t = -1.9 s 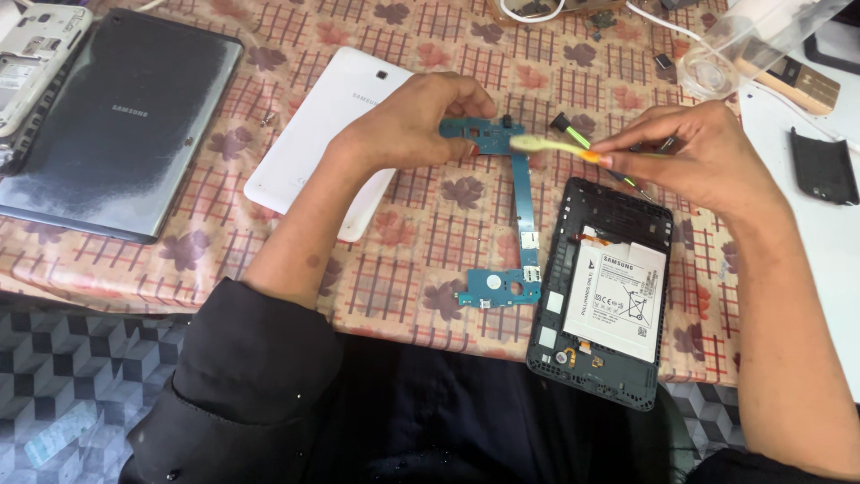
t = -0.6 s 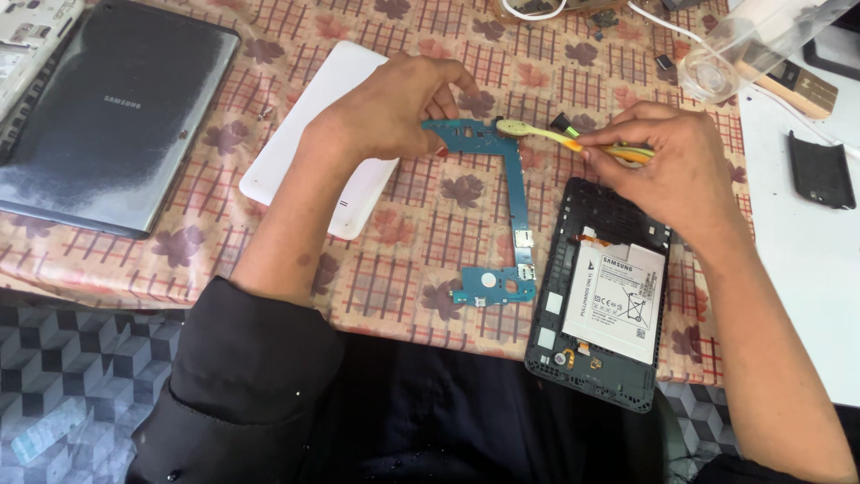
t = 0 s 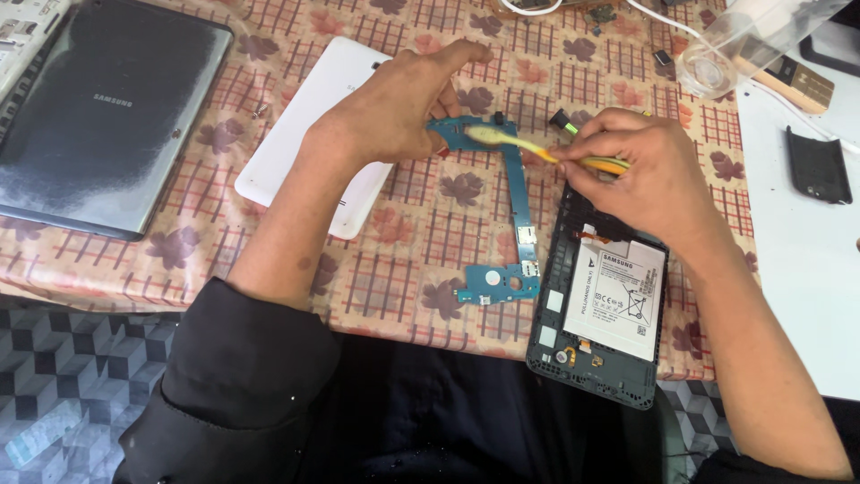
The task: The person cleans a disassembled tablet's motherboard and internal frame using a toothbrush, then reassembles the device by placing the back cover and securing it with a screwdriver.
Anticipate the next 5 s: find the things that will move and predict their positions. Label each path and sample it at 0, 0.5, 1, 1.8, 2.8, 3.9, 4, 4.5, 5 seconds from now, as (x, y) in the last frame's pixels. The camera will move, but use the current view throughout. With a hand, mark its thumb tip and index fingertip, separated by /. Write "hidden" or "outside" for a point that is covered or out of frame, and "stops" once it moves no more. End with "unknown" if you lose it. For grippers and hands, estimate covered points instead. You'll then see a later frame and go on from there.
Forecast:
yellow and orange toothbrush: (546, 155) (531, 143) (504, 156) (500, 146) (574, 141) (584, 149) (579, 152) (570, 160) (595, 186)
left hand: (439, 147)/(481, 53) (433, 149)/(490, 67) (445, 159)/(504, 65) (444, 114)/(477, 66) (436, 155)/(471, 97) (457, 161)/(476, 133) (460, 162)/(477, 131) (468, 166)/(478, 128) (461, 153)/(482, 120)
right hand: (570, 173)/(564, 158) (553, 156)/(543, 150) (531, 167)/(517, 163) (548, 161)/(511, 153) (614, 154)/(586, 142) (631, 165)/(597, 148) (619, 161)/(589, 148) (611, 170)/(586, 156) (631, 193)/(611, 181)

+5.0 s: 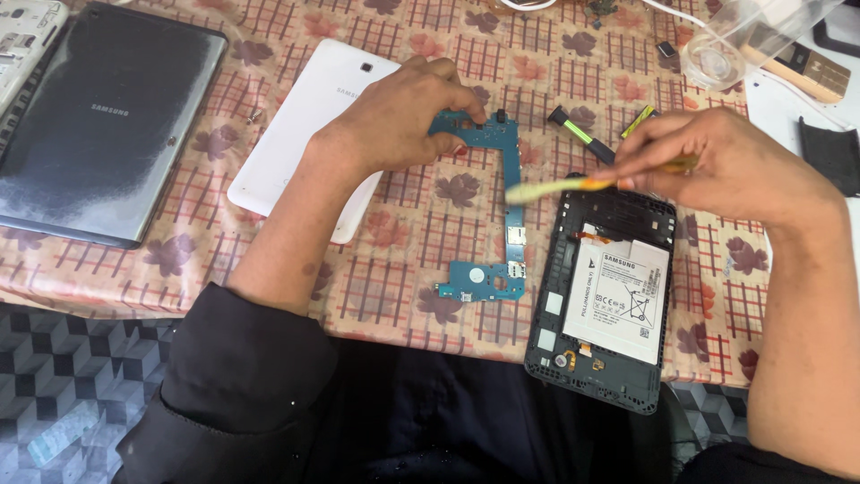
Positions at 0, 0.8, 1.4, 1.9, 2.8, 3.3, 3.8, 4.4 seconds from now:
yellow and orange toothbrush: (593, 183) (587, 231) (580, 226) (560, 218) (501, 239) (509, 248) (540, 257) (467, 245)
blue motherboard: (513, 207) (507, 203) (505, 204) (504, 209) (503, 210) (516, 208) (508, 210) (468, 207)
left hand: (456, 153)/(476, 119) (458, 158)/(480, 124) (464, 168)/(483, 116) (489, 193)/(501, 119) (488, 196)/(499, 125) (495, 171)/(502, 122) (484, 160)/(504, 118) (471, 170)/(492, 149)
right hand: (629, 189)/(608, 178) (637, 233)/(599, 226) (627, 226)/(586, 221) (596, 211)/(571, 215) (543, 233)/(501, 241) (536, 245)/(511, 253) (557, 262)/(534, 264) (516, 236)/(469, 252)

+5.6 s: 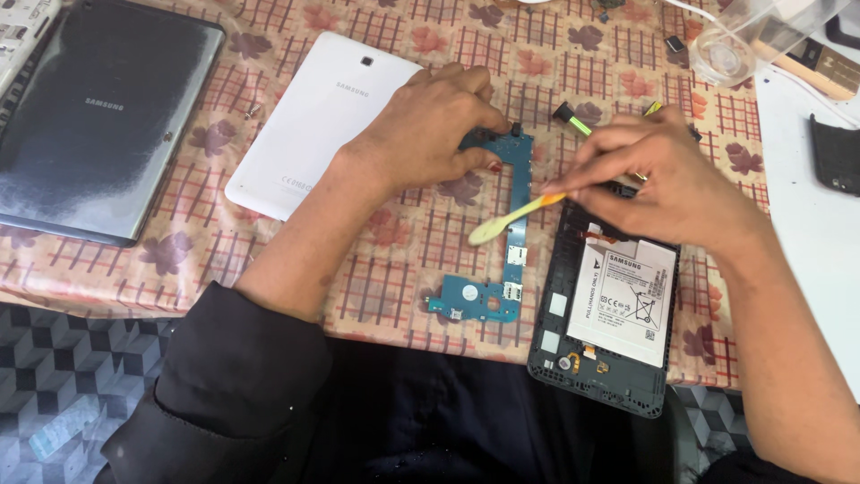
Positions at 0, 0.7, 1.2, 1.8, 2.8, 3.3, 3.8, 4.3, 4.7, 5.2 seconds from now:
yellow and orange toothbrush: (551, 198) (594, 193) (604, 152) (612, 176) (676, 60) (586, 134) (645, 86) (638, 89) (697, 192) (667, 174)
blue motherboard: (519, 222) (516, 223) (519, 216) (519, 217) (519, 214) (527, 217) (530, 221) (511, 212) (498, 233) (498, 233)
left hand: (490, 172)/(500, 134) (483, 174)/(492, 126) (484, 173)/(490, 130) (485, 175)/(490, 128) (473, 77)/(466, 55) (459, 167)/(456, 131) (504, 176)/(525, 127) (493, 143)/(496, 110) (561, 210)/(560, 149) (572, 297)/(624, 130)
right hand: (579, 204)/(562, 197) (619, 198)/(599, 188) (638, 163)/(614, 145) (646, 186)/(618, 172) (692, 82)/(679, 75) (607, 144)/(594, 129) (661, 110)/(636, 76) (654, 109)/(651, 83) (733, 191)/(714, 168) (715, 185)/(703, 168)

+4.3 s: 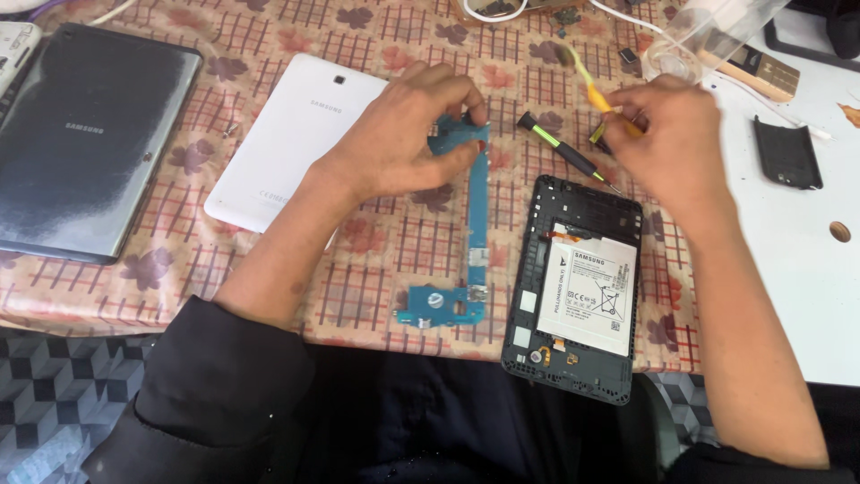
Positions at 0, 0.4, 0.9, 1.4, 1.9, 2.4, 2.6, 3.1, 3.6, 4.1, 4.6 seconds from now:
yellow and orange toothbrush: (598, 100) (660, 194) (631, 178) (608, 182) (591, 174) (613, 181) (610, 179) (637, 167) (626, 178) (619, 165) (585, 172)
blue motherboard: (478, 218) (463, 235) stops
black tablet frame with battery: (572, 288) (572, 288) (585, 298) (558, 280) (541, 270) (542, 269) (541, 271) (542, 270) (532, 259) stops
black and green screwdriver: (563, 149) (563, 149) (563, 149) (548, 141) (538, 139) (538, 139) (538, 139) (538, 139) (523, 130) (514, 127) (514, 127)
left hand: (463, 155)/(465, 123) (531, 216)/(528, 158) (546, 298)/(585, 138) (506, 277)/(541, 116) (492, 261)/(519, 107) (494, 261)/(523, 111) (496, 262)/(525, 113) (494, 258)/(522, 126) (479, 244)/(506, 124) (479, 243)/(505, 129) (473, 171)/(505, 163)
right hand: (614, 118)/(609, 94) (693, 192)/(673, 171) (675, 187)/(663, 171) (643, 193)/(630, 173) (627, 189)/(618, 173) (640, 191)/(633, 172) (643, 191)/(638, 174) (664, 183)/(660, 165) (649, 185)/(646, 170) (649, 180)/(644, 163) (610, 181)/(609, 174)

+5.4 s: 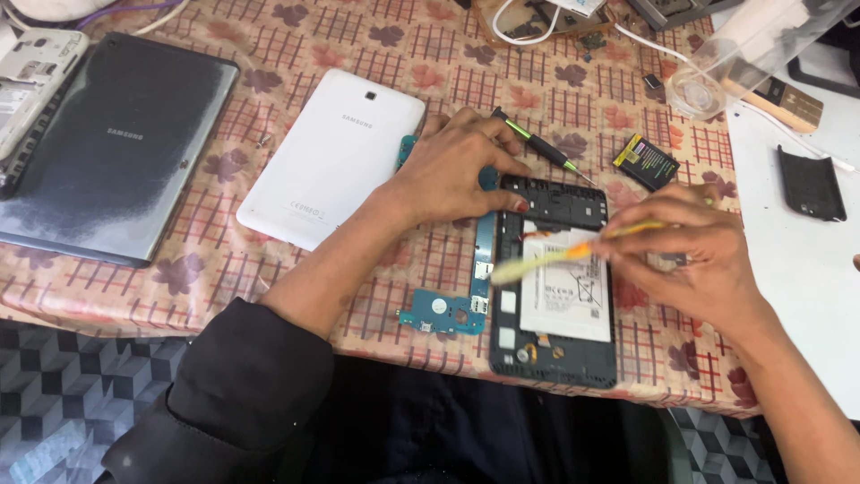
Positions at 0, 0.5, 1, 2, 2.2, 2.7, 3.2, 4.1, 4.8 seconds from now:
yellow and orange toothbrush: (579, 250) (607, 299) (695, 159) stops
blue motherboard: (484, 239) (484, 239) (481, 237) (511, 233) (556, 250) (502, 257) stops
left hand: (518, 214)/(521, 184) (515, 202)/(517, 171) (466, 172)/(480, 143) (508, 141)/(527, 97) (544, 194)/(536, 175) (495, 193)/(505, 183) (494, 187)/(511, 184) (527, 208)/(516, 186) (514, 208)/(527, 192)
right hand: (610, 256)/(604, 242) (637, 306)/(630, 292) (717, 171)/(715, 159) (661, 198)/(660, 126) (680, 219)/(638, 140) (616, 237)/(605, 175) (632, 216)/(612, 176) (603, 211)/(587, 180) (607, 209)/(595, 184)

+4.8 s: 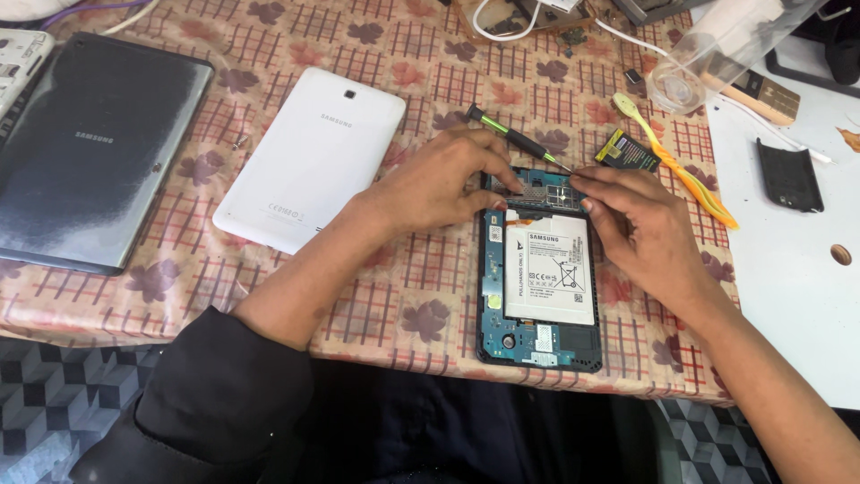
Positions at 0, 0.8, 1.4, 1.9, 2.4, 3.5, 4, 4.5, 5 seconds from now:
white Samsung back cover: (310, 161) (310, 161) (325, 185) (334, 184) (423, 145) (548, 255) (545, 269) (537, 277) (539, 265)
left hand: (498, 208)/(512, 192) (486, 281)/(540, 193) (408, 154)/(368, 53) (411, 131)/(369, 77) (409, 24)/(433, 33) (502, 186)/(502, 160) (514, 220)/(512, 177) (505, 235)/(526, 180) (511, 226)/(531, 173)
right hand: (590, 207)/(578, 183) (532, 385)/(503, 356) (595, 258)/(567, 236) (607, 201)/(588, 173) (619, 190)/(599, 163) (582, 242)/(593, 173) (584, 261)/(582, 184) (552, 254)/(545, 196) (492, 417)/(491, 289)

